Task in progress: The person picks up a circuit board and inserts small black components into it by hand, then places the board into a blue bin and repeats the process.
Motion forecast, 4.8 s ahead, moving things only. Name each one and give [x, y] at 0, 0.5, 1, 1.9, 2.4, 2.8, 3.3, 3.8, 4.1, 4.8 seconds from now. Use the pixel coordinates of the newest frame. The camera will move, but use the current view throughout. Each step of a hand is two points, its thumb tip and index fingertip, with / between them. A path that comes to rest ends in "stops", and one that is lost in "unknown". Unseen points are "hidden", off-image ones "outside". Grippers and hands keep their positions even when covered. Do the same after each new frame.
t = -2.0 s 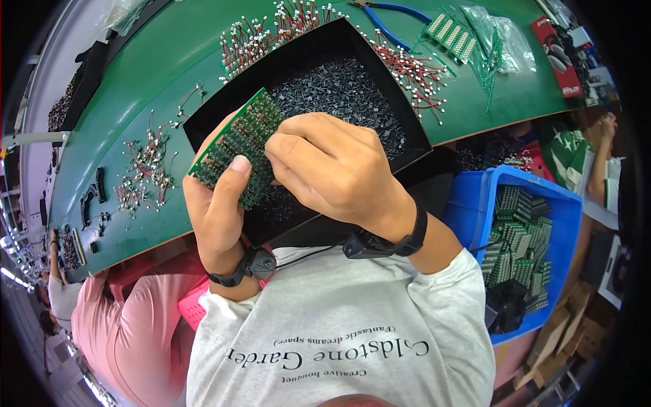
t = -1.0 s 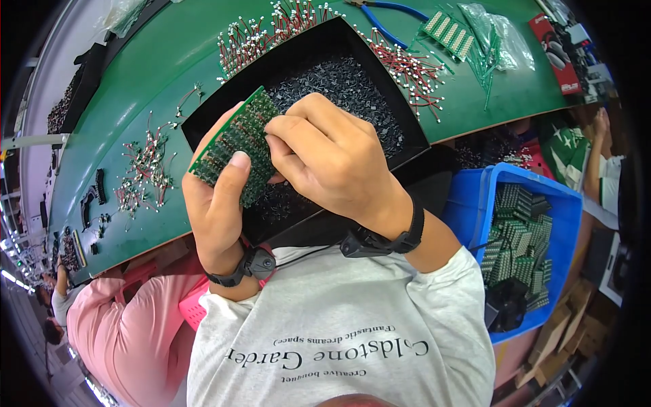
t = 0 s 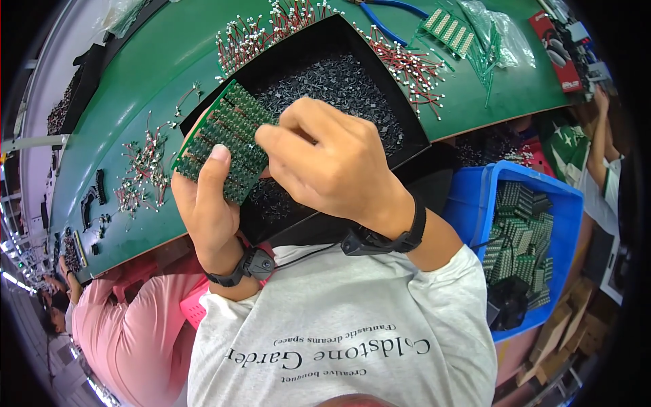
left hand: [218, 152]/[218, 118] [228, 155]/[228, 114] [213, 148]/[219, 120] [212, 158]/[210, 120] [214, 158]/[213, 117] [208, 155]/[209, 121] [207, 159]/[206, 124] [219, 157]/[220, 119] [204, 152]/[216, 121] [235, 159]/[230, 113]
right hand: [284, 152]/[281, 140] [279, 164]/[271, 149] [291, 148]/[290, 145] [280, 151]/[285, 143] [275, 165]/[281, 159] [275, 167]/[272, 155] [275, 174]/[267, 164] [281, 171]/[285, 167] [289, 157]/[289, 152] [286, 141]/[281, 129]

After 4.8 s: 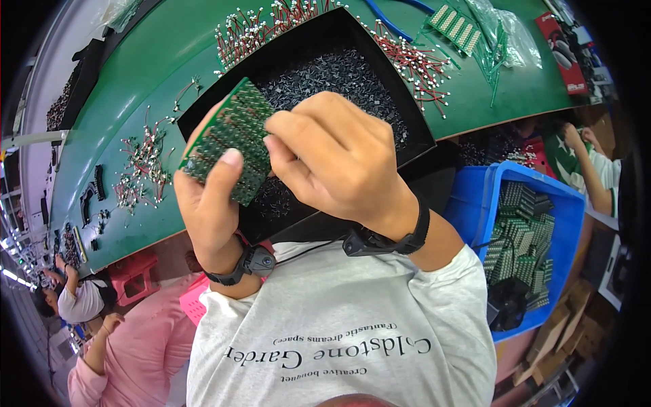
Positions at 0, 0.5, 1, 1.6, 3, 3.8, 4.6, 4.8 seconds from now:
green circuit board: [233, 140] [260, 142] [262, 149] [255, 139] [250, 132] [250, 137] [243, 137] [248, 136]
left hand: [233, 156]/[229, 108] [275, 168]/[266, 109] [275, 174]/[270, 114] [266, 160]/[255, 105] [262, 158]/[246, 109] [265, 161]/[249, 114] [268, 176]/[246, 111] [266, 177]/[245, 109]
right hand: [286, 137]/[282, 125] [280, 150]/[269, 136] [278, 158]/[271, 144] [288, 147]/[278, 130] [284, 160]/[284, 148] [285, 139]/[286, 135] [280, 171]/[266, 149] [283, 163]/[272, 149]

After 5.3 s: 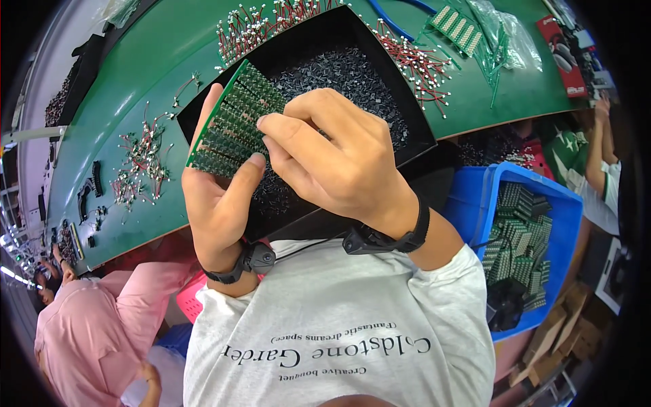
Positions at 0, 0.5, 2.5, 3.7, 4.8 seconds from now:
green circuit board: [236, 122] [224, 122] [221, 126] [222, 131] [227, 132]
left hand: [258, 160]/[220, 95] [248, 157]/[232, 118] [216, 146]/[209, 111] [220, 153]/[211, 116] [223, 157]/[204, 95]
right hand: [288, 138]/[279, 127] [280, 144]/[279, 133] [278, 153]/[261, 141] [276, 154]/[274, 144] [280, 142]/[258, 128]

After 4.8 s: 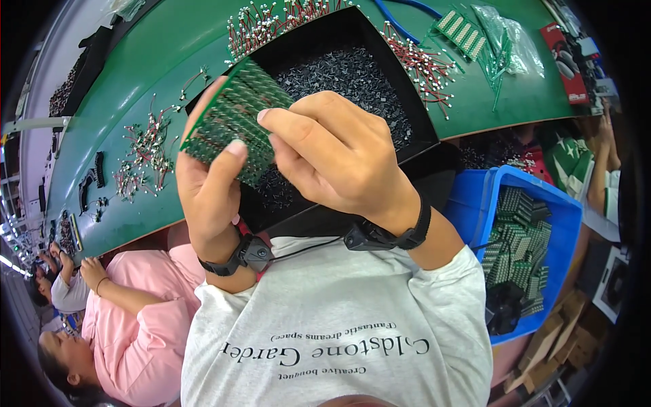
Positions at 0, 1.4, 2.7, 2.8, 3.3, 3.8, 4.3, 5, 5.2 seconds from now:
left hand: [233, 145]/[217, 85] [279, 139]/[253, 79] [270, 137]/[246, 87] [272, 137]/[247, 88] [286, 147]/[240, 82] [284, 147]/[243, 85] [266, 152]/[224, 87] [164, 141]/[227, 75] [168, 136]/[228, 74]
right hand: [289, 133]/[269, 117] [261, 117]/[256, 107] [257, 129]/[255, 118] [256, 130]/[255, 120] [262, 143]/[258, 131] [263, 152]/[261, 143] [286, 145]/[285, 136] [285, 127]/[299, 121] [265, 159]/[265, 148]

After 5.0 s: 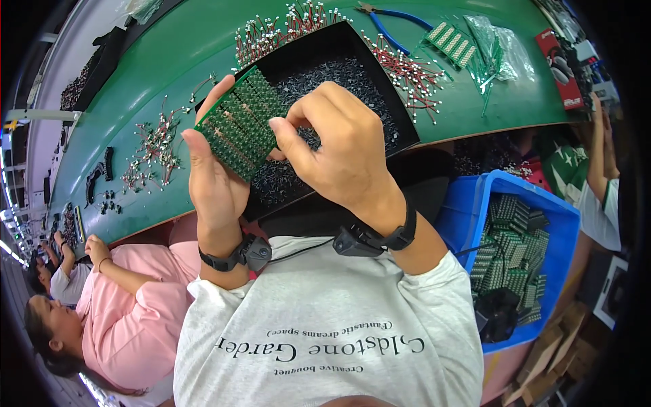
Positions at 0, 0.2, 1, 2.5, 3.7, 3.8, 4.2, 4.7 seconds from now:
green circuit board: [242, 122] [249, 121] [243, 130] [253, 134] [249, 131] [250, 131] [236, 130] [240, 134]
left hand: [177, 132]/[234, 81] [181, 128]/[234, 80] [177, 134]/[232, 81] [208, 152]/[252, 86] [202, 157]/[243, 87] [203, 155]/[244, 87] [168, 148]/[219, 85] [177, 150]/[229, 91]
right hand: [281, 127]/[293, 122] [263, 154]/[262, 144] [289, 146]/[291, 140] [278, 161]/[283, 147] [274, 160]/[272, 149] [272, 160]/[268, 150] [268, 173]/[260, 158] [269, 181]/[260, 175]

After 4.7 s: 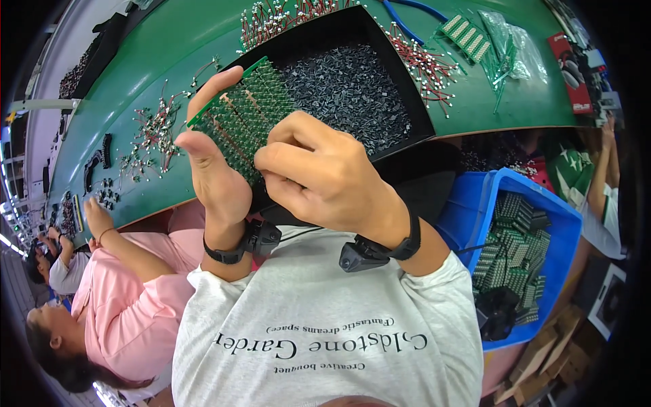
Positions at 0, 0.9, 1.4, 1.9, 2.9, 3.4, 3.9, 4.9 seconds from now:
left hand: [176, 137]/[233, 73] [153, 134]/[215, 70] [164, 139]/[252, 76] [212, 150]/[261, 90] [170, 151]/[256, 83] [175, 144]/[249, 81] [185, 147]/[253, 81] [172, 137]/[247, 80]
right hand: [275, 170]/[266, 163] [272, 163]/[263, 154] [276, 122]/[279, 107] [254, 140]/[253, 125] [247, 152]/[235, 144] [257, 147]/[258, 138] [251, 145]/[249, 134] [248, 170]/[237, 155]

